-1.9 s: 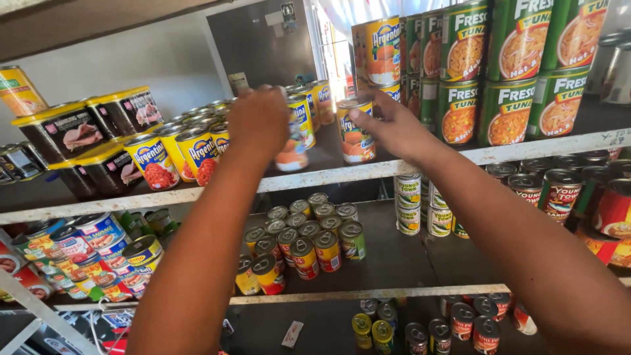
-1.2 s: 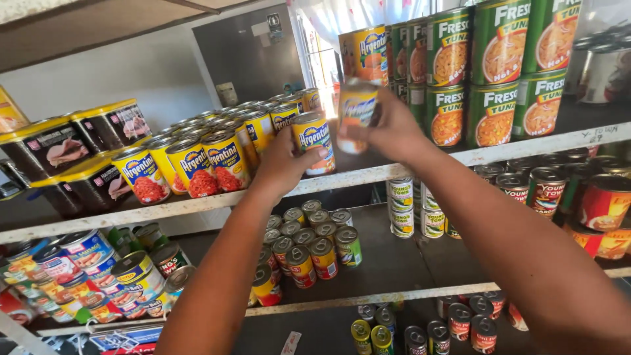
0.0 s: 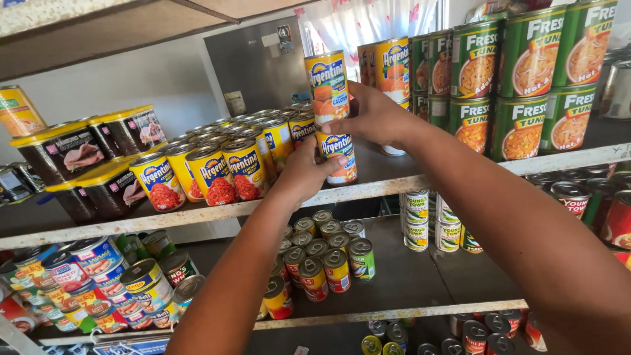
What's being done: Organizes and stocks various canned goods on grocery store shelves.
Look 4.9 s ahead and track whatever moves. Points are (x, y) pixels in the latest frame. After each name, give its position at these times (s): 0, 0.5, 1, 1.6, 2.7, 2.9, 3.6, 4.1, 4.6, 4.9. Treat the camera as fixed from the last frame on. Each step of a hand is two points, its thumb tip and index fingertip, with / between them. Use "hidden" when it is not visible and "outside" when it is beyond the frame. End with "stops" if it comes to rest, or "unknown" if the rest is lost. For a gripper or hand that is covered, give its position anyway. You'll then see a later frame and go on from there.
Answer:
yellow Argentina meat loaf can: (328, 90) (330, 88) (334, 86) (342, 79) (355, 72) stops
yellow Argentina meat loaf can: (337, 156) (340, 152) (346, 148) (354, 130) (372, 115) (374, 114) (371, 111) (371, 111) (364, 107) (364, 107)
yellow Argentina corned beef can: (304, 135) (304, 135) (304, 135) (304, 135) (304, 135) (304, 135) (304, 135) (304, 135) (304, 135) (315, 148)
left hand: (344, 160)/(332, 142) (344, 156)/(326, 134) (347, 154)/(329, 134) (352, 141)/(333, 122) (366, 130)/(338, 113) (367, 128)/(337, 110) (358, 123)/(331, 109) (356, 122)/(330, 106) (356, 117)/(344, 112) (323, 105)/(320, 107)
right hand: (325, 131)/(323, 100) (324, 127)/(326, 97) (326, 126)/(331, 97) (364, 161)/(362, 154) (363, 166)/(365, 159) (363, 167)/(364, 164) (360, 166)/(355, 162) stops

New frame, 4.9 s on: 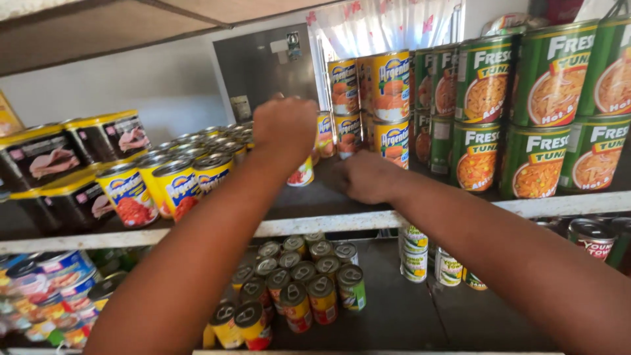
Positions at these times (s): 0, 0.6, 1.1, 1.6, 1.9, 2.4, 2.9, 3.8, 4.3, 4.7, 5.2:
yellow Argentina corned beef can: (299, 164) (307, 171) (350, 166) (354, 162) (352, 164) (350, 163) (350, 163) (309, 102) (316, 103) (319, 101) (319, 99)
yellow Argentina corned beef can: hidden hidden hidden (309, 147) (316, 148) (317, 166) (317, 165) (320, 173) (325, 174) (327, 173) (329, 164)
left hand: (306, 119)/(303, 122) (304, 141)/(300, 131) (306, 140)/(302, 132) (321, 131)/(305, 114) (315, 145)/(313, 120) (321, 151)/(308, 120) (330, 178)/(317, 151) (335, 184)/(325, 157) (338, 183)/(327, 159) (339, 181)/(328, 158) (344, 175)/(332, 153)
right hand: (346, 186)/(345, 180) (317, 177)/(331, 133) (336, 161)/(353, 115) (340, 157)/(357, 110) (340, 161)/(355, 111) (337, 169)/(355, 110) (343, 179)/(357, 101) (296, 129)/(337, 36) (303, 150)/(317, 101) (308, 144)/(321, 117) (325, 142)/(338, 78)

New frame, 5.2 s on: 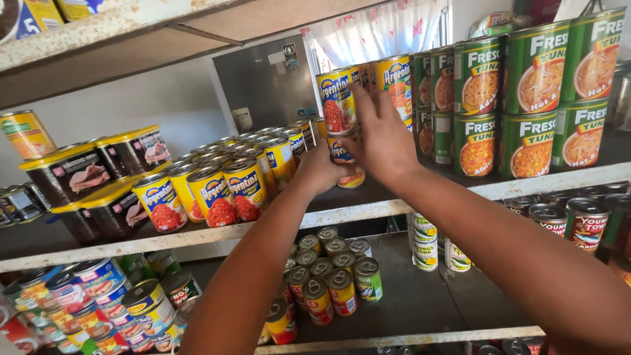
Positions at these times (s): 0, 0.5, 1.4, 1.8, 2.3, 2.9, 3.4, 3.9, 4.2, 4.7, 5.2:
yellow Argentina corned beef can: (338, 103) (349, 94) (354, 94) (354, 94) (356, 94) (357, 94) (362, 93) (356, 95) stops
yellow Argentina corned beef can: (346, 162) (354, 150) (359, 136) (358, 136) (360, 135) (362, 135) (366, 134) (361, 133) stops
yellow Argentina corned beef can: hidden (299, 148) (299, 148) (299, 148) (299, 148) (299, 148) (299, 148) (309, 145) (315, 143) (336, 160) (343, 158)
yellow Argentina corned beef can: (280, 162) (280, 162) (280, 162) (280, 162) (280, 162) (280, 162) (280, 162) (280, 162) (283, 163) (288, 166) (293, 169)
left hand: (359, 171)/(346, 152) (366, 155)/(360, 142) (361, 155)/(360, 142) (356, 152)/(356, 148) (362, 153)/(354, 141) (354, 130)/(365, 139) (358, 136)/(362, 143) (323, 142)/(316, 128) (308, 138)/(303, 127) (333, 123)/(327, 121) (306, 150)/(291, 141)
right hand: (343, 141)/(355, 83) (355, 155)/(350, 122) (360, 155)/(360, 141) (364, 151)/(362, 145) (367, 156)/(364, 150) (366, 158)/(363, 146) (371, 157)/(367, 143) (366, 149)/(355, 141) (364, 154)/(355, 144) (340, 157)/(344, 119) (335, 151)/(351, 130)

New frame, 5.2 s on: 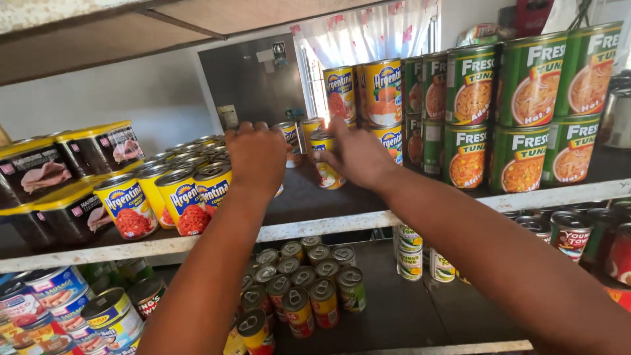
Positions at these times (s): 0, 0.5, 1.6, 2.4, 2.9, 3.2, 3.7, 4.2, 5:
yellow Argentina corned beef can: (327, 162) (348, 169) (384, 145) (341, 101) (348, 104) (348, 103) (344, 103) (352, 99) (354, 98)
yellow Argentina corned beef can: (273, 172) (311, 179) (329, 179) (349, 176) (354, 176) (355, 175) (351, 169) (358, 160) (360, 157)
left hand: (287, 152)/(271, 141) (315, 140)/(315, 128) (341, 187)/(334, 160) (369, 185)/(343, 155) (370, 182)/(335, 147) (360, 171)/(339, 152) (356, 166)/(334, 146) (361, 157)/(323, 109) (366, 126)/(326, 103)
right hand: (319, 154)/(336, 132) (335, 152)/(349, 119) (364, 152)/(389, 94) (331, 131)/(364, 66) (334, 148)/(353, 109) (335, 148)/(358, 112) (358, 146)/(374, 102) (374, 135)/(388, 90) (377, 141)/(390, 73)

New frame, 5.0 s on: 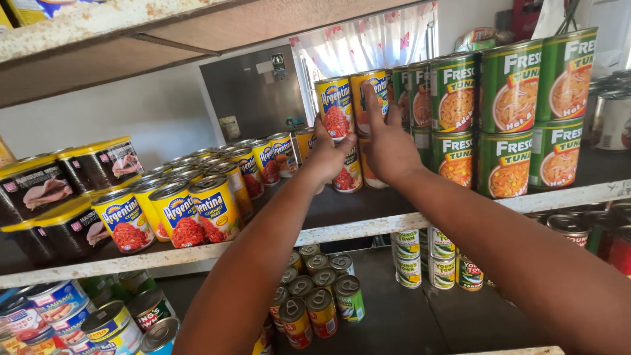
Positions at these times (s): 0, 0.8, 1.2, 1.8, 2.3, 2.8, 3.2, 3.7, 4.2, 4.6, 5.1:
yellow Argentina meat loaf can: (283, 155) (283, 155) (283, 155) (290, 150) (296, 146) (320, 182) (325, 185) (330, 177) (332, 180) stops
yellow Argentina meat loaf can: (307, 148) (307, 148) (307, 148) (307, 148) (307, 148) (307, 148) (307, 148) (311, 143) (310, 146) (300, 168) (298, 188)
left hand: (353, 134)/(315, 113) (354, 138)/(323, 117) (309, 151)/(297, 147) (309, 146)/(293, 133) (313, 144)/(300, 136) (315, 165)/(310, 144) (317, 122)/(312, 127) (312, 136)/(310, 132) (305, 130)/(304, 126) (299, 134)/(297, 135) (310, 182)/(287, 144)
right hand: (364, 149)/(373, 83) (359, 148)/(367, 88) (350, 151)/(336, 124) (345, 191)/(336, 187) (345, 184)/(337, 180) (325, 182)/(334, 135) (329, 189)/(335, 153) (329, 186)/(342, 148) (331, 181)/(341, 146) (338, 175)/(342, 145) (327, 199)/(338, 147)

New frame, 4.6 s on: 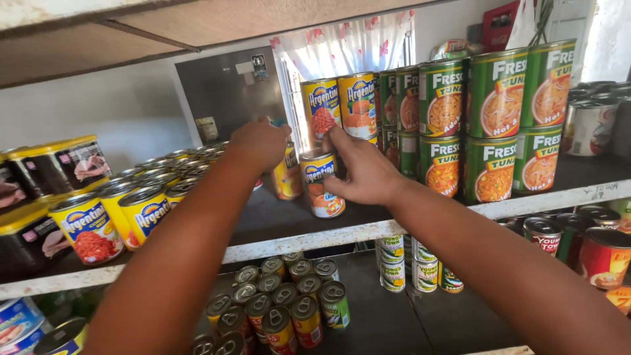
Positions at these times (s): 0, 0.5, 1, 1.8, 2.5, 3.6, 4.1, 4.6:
yellow Argentina meat loaf can: (322, 184) (323, 187) (356, 147) (342, 114) (363, 110) (369, 108) (378, 112) (383, 106)
yellow Argentina meat loaf can: (286, 172) (282, 197) (307, 205) (353, 194) (371, 184) (390, 176) (411, 179) (417, 181)
left hand: (284, 136)/(282, 137) (296, 187)/(272, 147) (315, 211)/(309, 183) (366, 197)/(349, 162) (372, 187)/(349, 157) (375, 193)/(354, 162) (371, 193)/(359, 189) (359, 180)/(354, 186)
right hand: (327, 180)/(331, 148) (315, 205)/(326, 150) (346, 160)/(365, 101) (342, 153)/(352, 105) (353, 146)/(369, 123) (368, 141)/(399, 105) (366, 154)/(401, 94) (361, 163)/(367, 122)

